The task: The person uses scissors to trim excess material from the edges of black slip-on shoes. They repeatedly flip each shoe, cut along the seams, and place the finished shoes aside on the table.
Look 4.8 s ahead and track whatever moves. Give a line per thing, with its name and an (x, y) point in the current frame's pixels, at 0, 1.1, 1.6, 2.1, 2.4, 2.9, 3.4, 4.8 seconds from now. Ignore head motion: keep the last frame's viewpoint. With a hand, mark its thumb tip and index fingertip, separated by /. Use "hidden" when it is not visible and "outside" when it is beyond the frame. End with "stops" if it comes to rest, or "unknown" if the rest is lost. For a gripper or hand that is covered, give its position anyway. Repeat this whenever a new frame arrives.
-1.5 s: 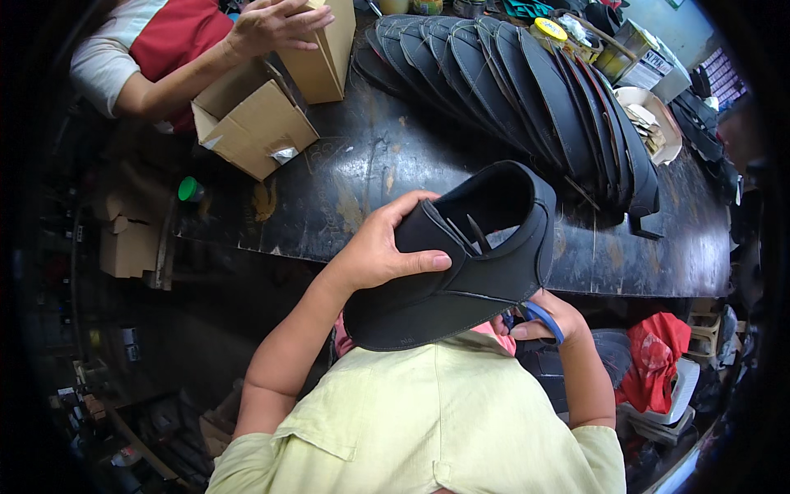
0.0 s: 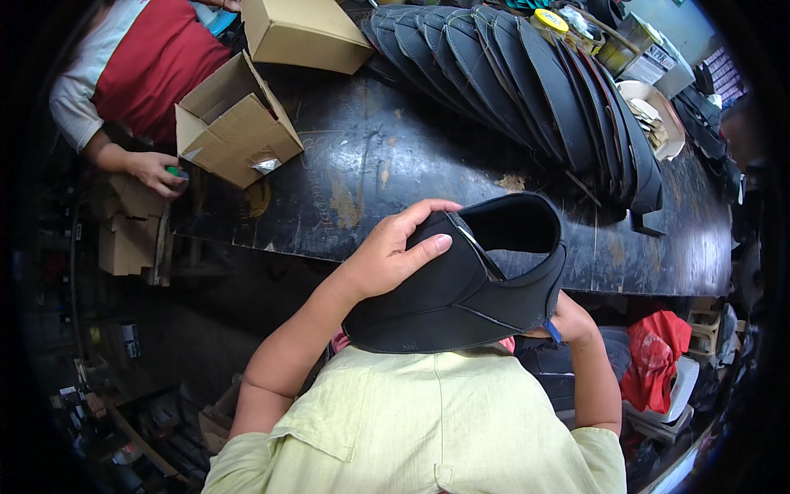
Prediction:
black slip-on shoe upper: (459, 282) (437, 215) (436, 214) (440, 216) (436, 217) (437, 218) (444, 223) (667, 260)
blue-handled scissors: (500, 278) (568, 240) (571, 230) (593, 249) stops
black slip-on shoe upper: (639, 158) (639, 158) (639, 158) (639, 158) (639, 158) (639, 158) (639, 158) (671, 114)
left hand: (454, 246)/(457, 211) (412, 183)/(410, 147) (379, 148)/(396, 112) (409, 195)/(426, 127) (391, 158)/(394, 106) (378, 214)/(371, 166) (399, 239)/(373, 174) (480, 247)/(492, 211)
right hand: (514, 335)/(507, 302) (569, 269)/(589, 257) (572, 240)/(574, 221) (509, 204)/(491, 161) (529, 199)/(514, 157) (513, 191)/(488, 156) (512, 196)/(502, 188) (687, 218)/(701, 213)

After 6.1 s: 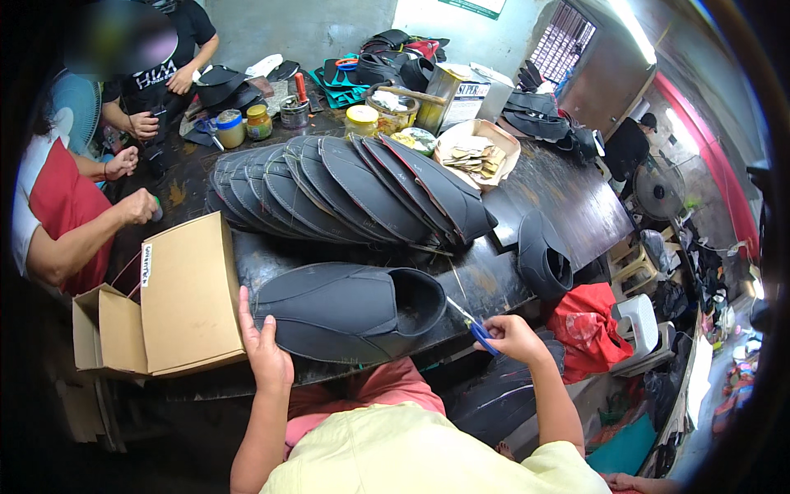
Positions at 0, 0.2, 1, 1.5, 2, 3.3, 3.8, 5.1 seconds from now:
blue-handled scissors: (472, 324) (514, 312) (422, 297) (447, 303) (360, 382) (333, 382) (450, 270) (433, 334)
black slip-on shoe upper: (348, 314) (345, 303) (378, 310) (366, 302) (372, 297) (372, 297) (374, 294) (339, 328)
left hand: (274, 319)/(245, 287) (276, 322)/(250, 293) (298, 333)/(313, 333) (296, 327)/(301, 344) (283, 319)/(297, 333) (270, 332)/(287, 343) (330, 347)/(325, 315) (308, 341)/(271, 291)
right hand: (477, 343)/(484, 336) (478, 345)/(488, 331) (433, 318)/(442, 292) (433, 337)/(439, 320) (371, 395)/(384, 404) (330, 403)/(348, 409) (455, 304)/(458, 275) (440, 353)/(463, 344)

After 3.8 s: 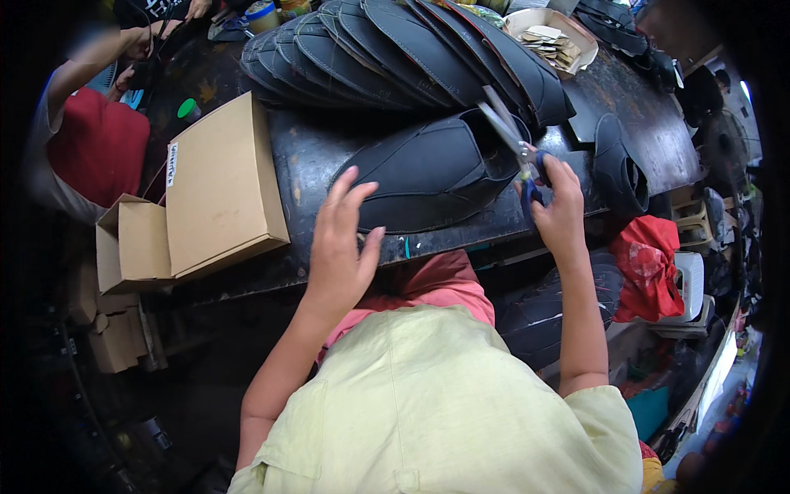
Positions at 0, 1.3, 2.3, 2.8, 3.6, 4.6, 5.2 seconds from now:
blue-handled scissors: (522, 152) (498, 227) (365, 240) (459, 248) (476, 148) (461, 152) (448, 122)
black slip-on shoe upper: (430, 173) (387, 211) (390, 203) (385, 211) (378, 202) (391, 206) (403, 210)
left hand: (372, 231)/(368, 191) (348, 225)/(304, 164) (311, 167)/(300, 181) (315, 177)/(307, 167) (443, 197)/(426, 191) (444, 278)/(455, 235) (346, 224)/(328, 178)
right hand: (522, 196)/(530, 162) (499, 251)/(527, 245) (376, 239)/(372, 288) (457, 273)/(468, 276) (455, 180)/(460, 165) (447, 186)/(461, 171) (452, 165)/(463, 144)

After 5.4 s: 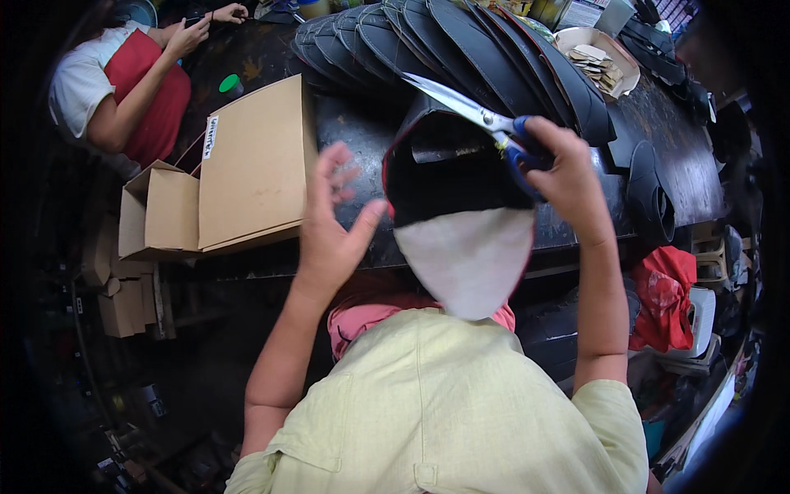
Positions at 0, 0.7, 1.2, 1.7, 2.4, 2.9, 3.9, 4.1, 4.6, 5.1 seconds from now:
blue-handled scissors: (496, 125) (561, 204) (491, 227) (501, 277) (495, 263) (521, 251) (507, 240) (493, 230) (493, 239) (499, 233)
black slip-on shoe upper: (460, 207) (470, 188) (417, 229) (402, 219) (404, 220) (413, 220) (431, 236) stops
left hand: (380, 202)/(339, 145) (438, 165)/(421, 126) (364, 273)/(373, 246) (449, 251)/(419, 235) (426, 239)/(418, 237) (395, 280)/(390, 226) (450, 225)/(455, 214) (444, 230)/(448, 222) (452, 222)/(452, 215) (452, 221)/(452, 214)
right hand: (522, 163)/(519, 128) (539, 234)/(544, 234) (469, 255)/(481, 249) (505, 296)/(512, 317) (511, 260)/(514, 302) (520, 268)/(528, 282) (534, 272)/(543, 247) (534, 272)/(542, 251) (521, 267)/(528, 239) (525, 257)/(527, 234)

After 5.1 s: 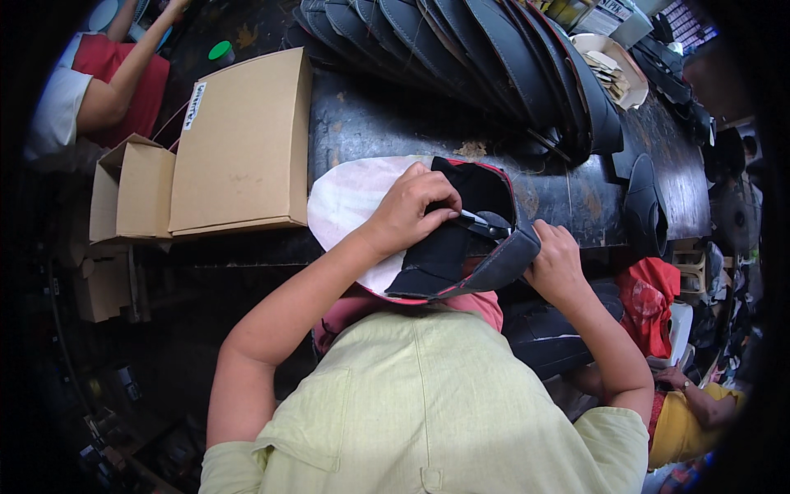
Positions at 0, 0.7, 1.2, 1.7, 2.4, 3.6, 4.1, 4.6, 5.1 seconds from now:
blue-handled scissors: (496, 231) (498, 234) (550, 206) hidden hidden (564, 250) (491, 285) (487, 266) (475, 268)
black slip-on shoe upper: (426, 231) (425, 229) (426, 230) (424, 230) (438, 194) (446, 185) (444, 189) (438, 200) (429, 206)
left hand: (452, 216)/(453, 208) (442, 162)/(446, 152) (446, 172)/(441, 163) (454, 187)/(450, 176) (469, 153)/(475, 133) (429, 224)/(434, 217) (439, 213)/(442, 204) (424, 241)/(435, 234) (414, 246)/(428, 238)
right hand: (520, 258)/(525, 235) (530, 266)/(534, 241) (567, 231)/(573, 209) (494, 184)/(488, 172) (514, 166)/(510, 153) (568, 288)/(573, 278) (495, 319)/(497, 305) (525, 290)/(490, 304) (497, 298)/(462, 282)

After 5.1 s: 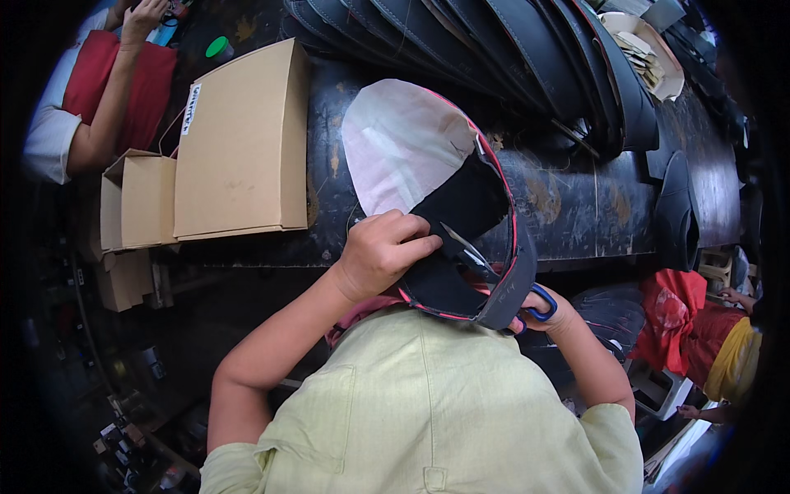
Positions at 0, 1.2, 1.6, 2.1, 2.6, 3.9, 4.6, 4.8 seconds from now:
blue-handled scissors: (489, 269) (485, 268) (531, 251) (563, 269) (525, 254) (610, 245) (526, 313) (537, 332)
black slip-on shoe upper: (438, 205) (433, 208) (460, 194) (462, 163) (465, 176) (475, 159) (474, 255) (479, 260)
left hand: (421, 248)/(435, 240) (413, 254)/(425, 249) (435, 205)/(433, 198) (488, 195)/(499, 175) (489, 188)/(475, 184) (476, 204)/(484, 181) (451, 299)/(439, 162) (474, 285)/(447, 172)
right hand: (509, 305)/(476, 282) (510, 295)/(490, 285) (553, 294)/(544, 300) (564, 308)/(584, 294) (536, 293)/(560, 279) (593, 257)/(589, 263) (510, 345)/(500, 319) (518, 363)/(504, 316)

